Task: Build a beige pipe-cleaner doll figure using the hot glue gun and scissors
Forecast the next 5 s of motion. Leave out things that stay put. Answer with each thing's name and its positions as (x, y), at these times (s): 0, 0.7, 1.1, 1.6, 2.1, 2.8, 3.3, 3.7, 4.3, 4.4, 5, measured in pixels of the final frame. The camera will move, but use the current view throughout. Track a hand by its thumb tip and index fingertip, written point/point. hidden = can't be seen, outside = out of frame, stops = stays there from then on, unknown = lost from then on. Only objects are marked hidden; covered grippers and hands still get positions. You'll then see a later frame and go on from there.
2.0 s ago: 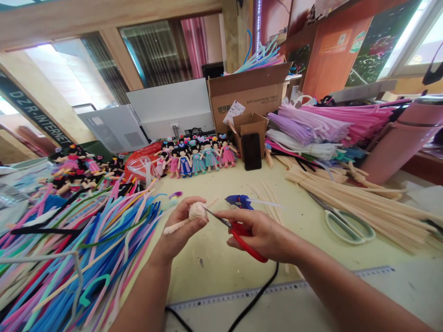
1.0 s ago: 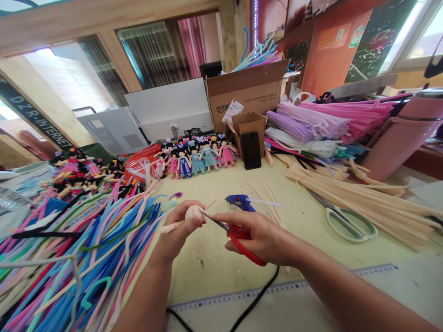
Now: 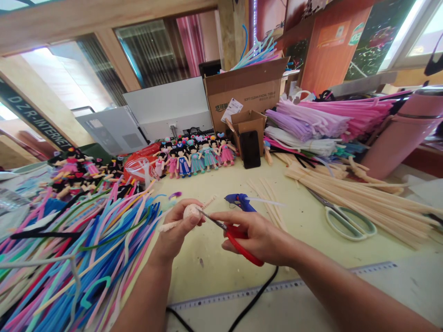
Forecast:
red-handled scissors: (233, 235) (232, 239) (233, 239) (242, 238) stops
left hand: (198, 215)/(200, 209) (196, 213)/(196, 207) (196, 214)/(197, 208) (205, 225)/(206, 216) (199, 220)/(200, 210) (198, 221)/(199, 210) (200, 221)/(200, 212) stops
right hand: (223, 249)/(204, 219) (218, 254)/(202, 219) (219, 253)/(201, 218) (230, 253)/(210, 224) (231, 248)/(211, 220) (231, 248)/(212, 221) (233, 247)/(212, 221) (241, 241)/(210, 223) stops

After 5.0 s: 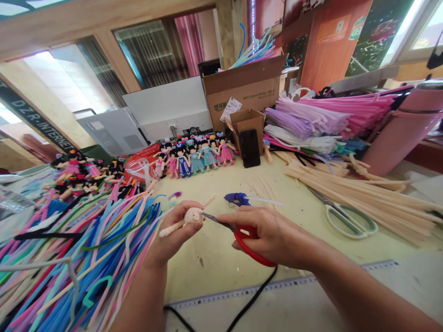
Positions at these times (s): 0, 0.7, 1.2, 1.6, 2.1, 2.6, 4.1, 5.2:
beige pipe-cleaner doll: (192, 218) (194, 220) (200, 231) (205, 235) (194, 215) (195, 211) (198, 213) (196, 208)
red-handled scissors: (241, 234) (242, 237) (248, 243) (253, 249) (250, 230) (228, 234) (232, 231) (228, 236)
left hand: (201, 222)/(200, 213) (203, 225)/(203, 215) (210, 239)/(212, 231) (214, 242)/(216, 233) (203, 221)/(203, 212) (206, 218)/(205, 204) (200, 206)/(208, 212) (201, 209)/(205, 203)

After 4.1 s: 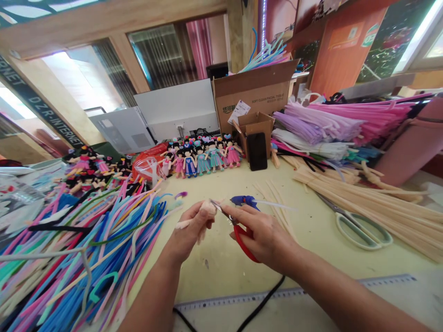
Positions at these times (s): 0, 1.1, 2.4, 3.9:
beige pipe-cleaner doll: (206, 213) (204, 209) (205, 208) (197, 202)
red-handled scissors: (239, 233) (237, 239) (239, 229) (235, 247)
left hand: (209, 207)/(215, 213) (210, 210)/(212, 204) (213, 210)/(211, 200) (201, 200)/(192, 198)
right hand: (237, 230)/(218, 206) (233, 232)/(214, 207) (234, 230)/(220, 201) (245, 248)/(227, 236)

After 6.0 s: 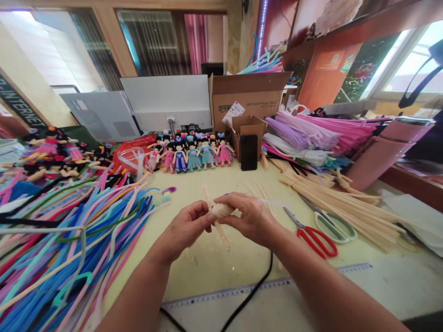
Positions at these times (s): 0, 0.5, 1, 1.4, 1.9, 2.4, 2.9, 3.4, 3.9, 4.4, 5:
beige pipe-cleaner doll: (216, 214) (216, 209) (217, 211) (211, 207) (210, 207) (210, 204) (207, 206) (210, 207) (214, 214) (216, 212) (214, 207)
left hand: (220, 213)/(215, 220) (223, 210)/(216, 214) (222, 211)/(216, 217) (221, 208)/(216, 208) (222, 210)/(216, 204) (220, 206)/(213, 197) (221, 203)/(213, 201) (221, 205)/(215, 204) (226, 216)/(222, 211) (225, 214)/(220, 223) (222, 209)/(218, 217)
right hand: (217, 218)/(213, 206) (225, 218)/(212, 190) (220, 215)/(212, 206) (227, 209)/(215, 184) (222, 207)/(213, 187) (218, 207)/(213, 181) (215, 214)/(207, 189) (220, 211)/(208, 186) (221, 209)/(211, 189) (220, 210)/(212, 197) (217, 209)/(212, 193)

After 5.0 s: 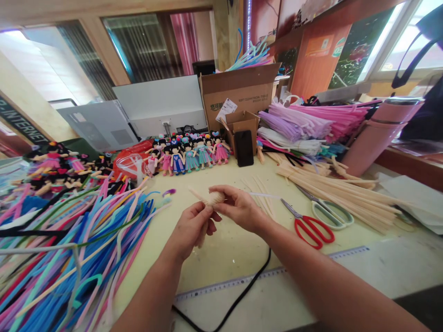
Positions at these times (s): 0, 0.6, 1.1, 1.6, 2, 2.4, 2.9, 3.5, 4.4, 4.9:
beige pipe-cleaner doll: (210, 205) (205, 203) (205, 203) (206, 205) (208, 207) (209, 209) (204, 209) (207, 212) (204, 206) (198, 202)
left hand: (217, 206)/(215, 214) (213, 203)/(212, 206) (211, 207)/(211, 205) (214, 208)/(216, 209) (215, 210)/(219, 212) (216, 213)/(220, 215) (208, 210)/(210, 215) (211, 213)/(211, 223) (214, 207)/(214, 217) (205, 199)/(209, 201)
right hand: (213, 207)/(207, 191) (221, 193)/(212, 183) (218, 197)/(209, 187) (217, 200)/(209, 187) (217, 198)/(217, 202) (218, 199)/(220, 205) (218, 193)/(216, 195) (206, 217)/(206, 199) (207, 212)/(202, 188) (214, 202)/(212, 181)

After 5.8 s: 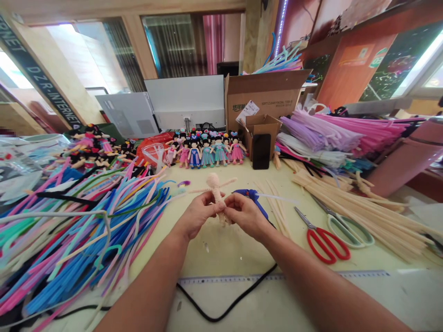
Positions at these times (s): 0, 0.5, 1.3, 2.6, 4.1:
beige pipe-cleaner doll: (217, 194) (216, 195) (222, 200) (229, 205) (213, 197)
left hand: (228, 204)/(225, 197) (226, 210)/(226, 195) (229, 207)/(223, 216) (234, 215)/(229, 222) (219, 198)/(219, 197)
right hand: (219, 209)/(224, 209) (221, 210)/(223, 211) (226, 201)/(226, 182) (228, 199)/(224, 191) (228, 194)/(223, 197)

